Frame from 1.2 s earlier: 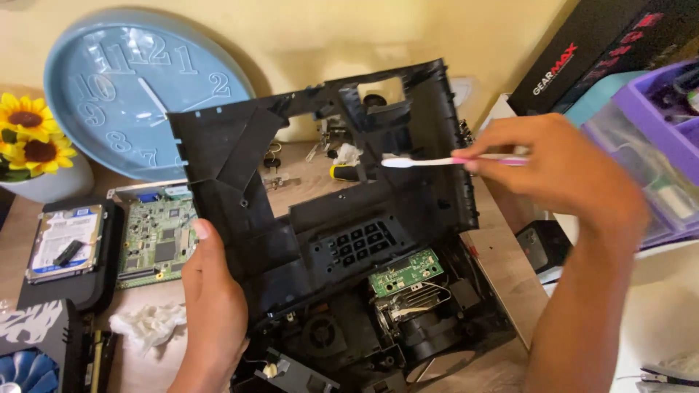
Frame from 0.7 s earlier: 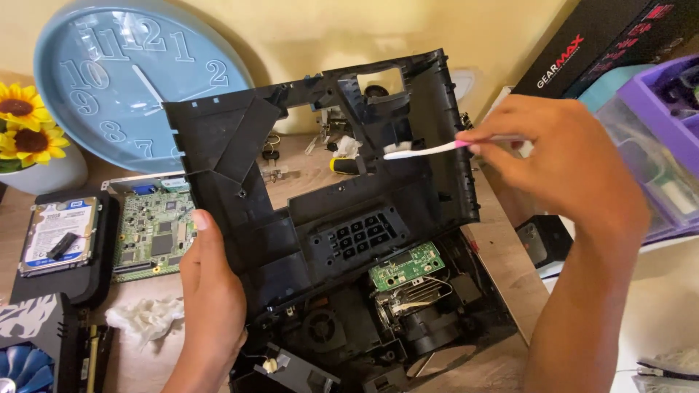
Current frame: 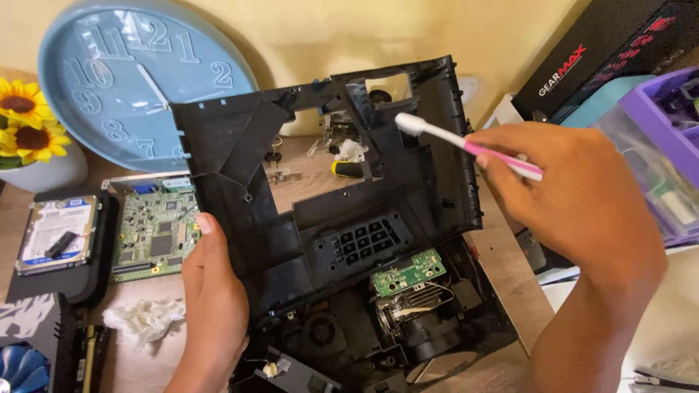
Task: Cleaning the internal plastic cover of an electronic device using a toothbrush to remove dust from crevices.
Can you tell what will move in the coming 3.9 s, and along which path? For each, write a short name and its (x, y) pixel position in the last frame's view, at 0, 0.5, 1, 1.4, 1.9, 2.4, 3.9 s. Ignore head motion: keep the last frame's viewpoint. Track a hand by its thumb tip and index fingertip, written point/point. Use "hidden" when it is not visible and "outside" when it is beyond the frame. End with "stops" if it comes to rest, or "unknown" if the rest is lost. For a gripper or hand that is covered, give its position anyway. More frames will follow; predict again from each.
pink and white toothbrush: (467, 145) (475, 163) (476, 162) (474, 160) (471, 155) (443, 122) (508, 122)
right hand: (484, 157)/(469, 154) (497, 173)/(490, 192) (497, 171)/(485, 185) (503, 164)/(485, 164) (501, 165)/(481, 160) (461, 135)/(445, 131) (519, 129)/(510, 134)

